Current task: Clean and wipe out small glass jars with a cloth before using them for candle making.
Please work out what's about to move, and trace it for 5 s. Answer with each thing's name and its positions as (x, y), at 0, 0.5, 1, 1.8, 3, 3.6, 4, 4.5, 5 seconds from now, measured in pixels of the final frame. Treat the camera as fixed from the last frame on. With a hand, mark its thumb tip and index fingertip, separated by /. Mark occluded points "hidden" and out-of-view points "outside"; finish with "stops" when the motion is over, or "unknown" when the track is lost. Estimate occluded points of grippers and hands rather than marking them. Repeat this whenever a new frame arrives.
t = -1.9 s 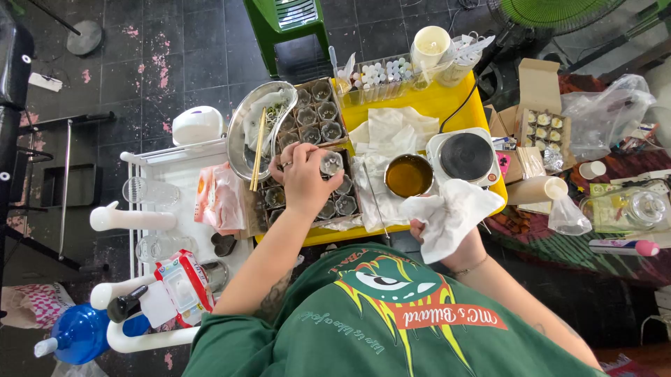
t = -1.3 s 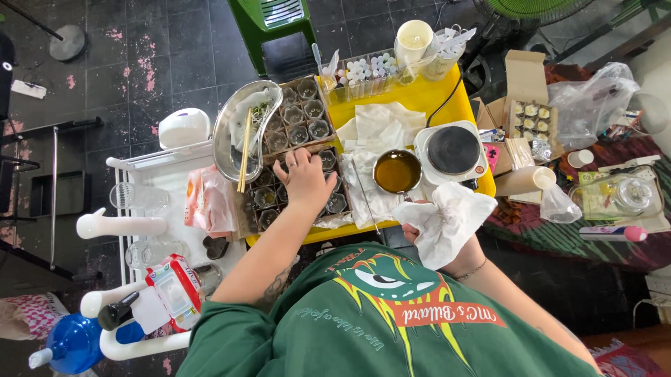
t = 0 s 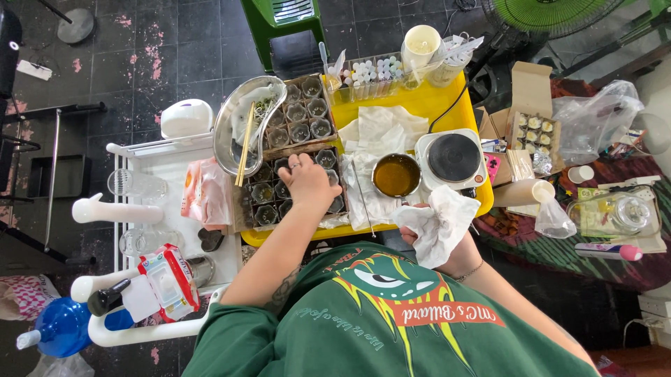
white wiping cloth: (440, 223) (413, 201) (387, 195) (420, 207) (459, 214) (457, 210) (483, 220) (433, 225) (439, 228)
small glass jar: (330, 178) (349, 189) (361, 200) (378, 200) (438, 221) (447, 214) (446, 205) (432, 223) (429, 218)
left hand: (338, 191)/(318, 180) (345, 203)/(337, 185) (377, 211)/(356, 187) (389, 213)/(368, 187) (442, 232)/(434, 205) (461, 223)/(438, 194) (452, 225)/(440, 193) (442, 243)/(437, 211) (442, 233)/(433, 207)
right hand: (428, 217)/(415, 210) (421, 176)/(379, 176) (391, 181)/(368, 178) (401, 184)/(368, 188) (445, 193)/(419, 193) (459, 201)/(446, 196) (477, 192)/(432, 185) (428, 200)/(414, 201) (434, 193)/(417, 196)

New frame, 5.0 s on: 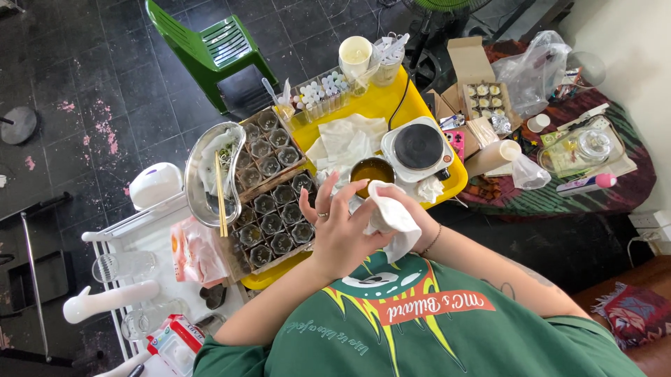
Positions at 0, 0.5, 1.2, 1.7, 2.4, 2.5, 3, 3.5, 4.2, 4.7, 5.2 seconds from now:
white wiping cloth: (395, 220) (382, 207) (389, 210) (414, 214) (411, 219) (409, 221) (410, 221) (412, 222) (413, 219) (394, 218) (376, 206)
small glass jar: (374, 217) (368, 215) (362, 204) (307, 196) (308, 201) stops
small glass jar: hidden hidden hidden (320, 221) (320, 221) (320, 221) (320, 221) (320, 221) (318, 216) (349, 208) (359, 213)
left hand: (392, 226)/(376, 204) (386, 221)/(363, 202) (375, 212)/(354, 190) (320, 203)/(300, 193) (331, 225)/(301, 212) (330, 225)/(302, 212) (329, 225)/(307, 220) (329, 227)/(305, 221) (329, 224)/(305, 213) (362, 226)/(347, 203) (379, 224)/(356, 202)
right hand: (382, 188)/(368, 195) (378, 184)/(366, 190) (385, 189)/(373, 190) (416, 186)/(396, 189) (412, 198)/(394, 198) (411, 199)/(396, 199) (412, 201)/(395, 203) (412, 203)/(396, 204) (413, 199)/(395, 202) (380, 200)/(341, 197) (376, 184)/(362, 185)

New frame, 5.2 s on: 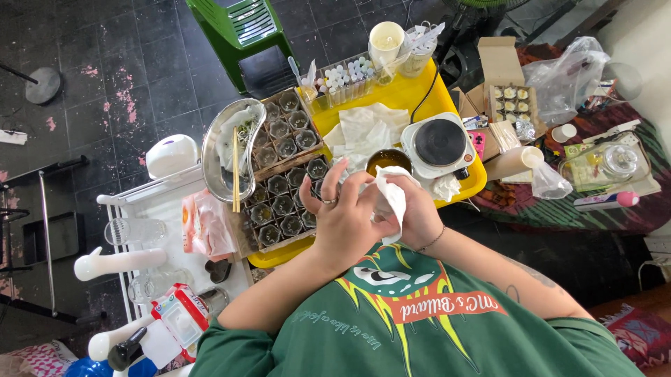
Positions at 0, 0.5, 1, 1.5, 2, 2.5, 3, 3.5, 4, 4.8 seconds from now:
white wiping cloth: (392, 199) (408, 218) (414, 211) (411, 221) (398, 210) (397, 206) (400, 218) (425, 213) (442, 218) (437, 224)
small glass jar: (377, 201) (389, 204) (395, 198) (397, 207) (389, 214) (377, 213) (371, 209) (330, 206) stops
left hand: (395, 215)/(374, 191) (397, 219)/(387, 191) (401, 215)/(378, 172) (405, 221)/(395, 186) (400, 230)/(396, 195) (393, 231)/(381, 195) (380, 231)/(370, 201) (339, 216)/(324, 198) (335, 209)/(316, 197) (302, 184)/(283, 176)
right hand: (394, 177)/(380, 176) (399, 183)/(373, 188) (412, 183)/(388, 181) (407, 185)/(384, 190) (392, 191)/(379, 182) (395, 189)/(388, 180) (388, 209)/(391, 195) (427, 183)/(408, 188) (431, 194)/(402, 213) (427, 211)/(394, 222)

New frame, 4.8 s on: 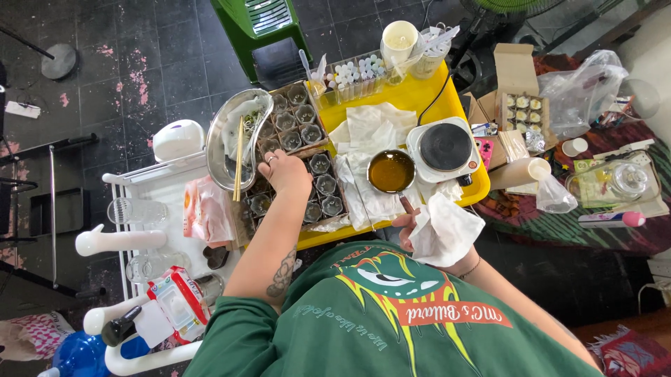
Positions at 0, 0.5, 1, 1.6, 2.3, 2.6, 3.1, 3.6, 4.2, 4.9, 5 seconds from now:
white wiping cloth: (443, 229) (444, 218) (405, 201) (406, 195) (421, 203) (418, 200) (420, 206) (421, 214) (417, 218) (427, 202) (437, 209)
small glass jar: (304, 166) (303, 162) (375, 196) (393, 198) (391, 200) (397, 202) (400, 204) (402, 213) (392, 194) (394, 212) (384, 216)
left hand: (310, 179)/(291, 170) (313, 167)/(291, 163) (387, 215)/(371, 179) (408, 210)/(382, 186) (405, 217)/(385, 185) (401, 221)/(392, 188) (401, 225)/(397, 186) (404, 233)/(403, 197) (393, 207)/(391, 193) (381, 217)/(392, 212) (366, 216)/(391, 211)
right hand: (434, 216)/(400, 224) (441, 194)/(411, 193) (397, 179)/(368, 177) (405, 172)/(383, 174) (393, 204)/(387, 183) (405, 188)/(390, 182) (420, 188)/(396, 186) (407, 199)/(396, 193) (409, 203)/(402, 184) (429, 174)/(416, 182) (433, 171)/(418, 189)

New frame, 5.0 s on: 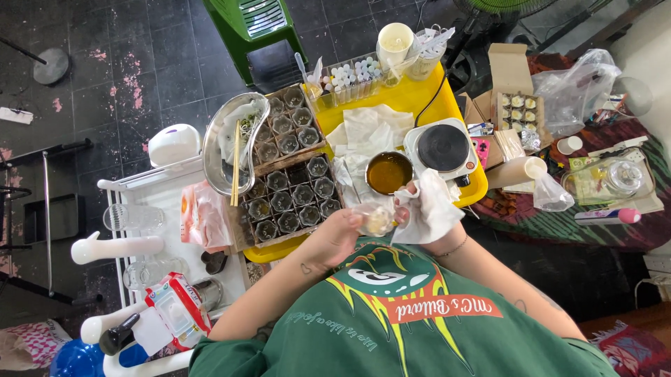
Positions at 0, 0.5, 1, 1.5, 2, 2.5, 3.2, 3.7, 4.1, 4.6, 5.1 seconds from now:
white wiping cloth: (430, 209) (415, 222) (410, 222) (391, 214) (404, 215) (414, 220) (411, 218) (413, 218) (400, 207) stops
small glass jar: (376, 218) (360, 215) (385, 232) (376, 213) (353, 196) (294, 173) stops
small glass jar: (303, 194) (303, 194) (303, 194) (303, 194) (303, 194) (303, 194) (303, 194) (303, 190) (328, 193) (357, 194) (375, 212)
left hand: (359, 218)/(384, 212) (350, 224)/(366, 217) (375, 247)/(380, 237) (376, 234)/(374, 204) (361, 209)/(347, 184) (306, 183)/(286, 165) (314, 201)/(293, 195) (315, 200)/(293, 192) (320, 196)/(315, 194) (341, 197)/(355, 185) (377, 221)/(373, 190)
right hand: (425, 172)/(411, 190) (413, 201)/(399, 194) (395, 218)/(393, 206) (395, 196)/(377, 189) (402, 205)/(392, 193) (416, 204)/(401, 197) (416, 201)/(399, 199) (417, 201)/(402, 197) (414, 189)/(394, 182) (407, 185)/(375, 171) (394, 206)/(374, 180)

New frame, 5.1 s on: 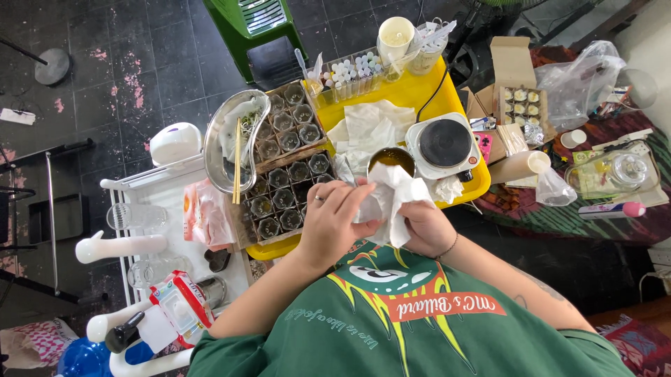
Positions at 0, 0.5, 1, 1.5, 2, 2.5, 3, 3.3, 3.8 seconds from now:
white wiping cloth: (395, 200) (403, 215) (404, 201) (409, 183) (417, 172) (392, 186) (404, 188) (405, 181) (374, 190)
small glass jar: (369, 205) (367, 205) (365, 200) (372, 196) (372, 196) (365, 195) (355, 176) (355, 189) (361, 203)
left hand: (376, 217)/(371, 186) (361, 218)/(366, 189) (362, 219)/(360, 187) (384, 212)/(368, 184) (365, 206)/(365, 185) (381, 204)/(361, 177) (354, 190)/(346, 168) (340, 196)/(351, 178) (381, 212)/(370, 182)
right hand: (393, 202)/(373, 177) (400, 212)/(390, 203) (402, 195)/(387, 177) (400, 201)/(396, 180) (416, 173)/(414, 158) (399, 191)/(387, 183) (408, 187)/(400, 177) (422, 181)/(412, 168) (384, 196)/(375, 181)

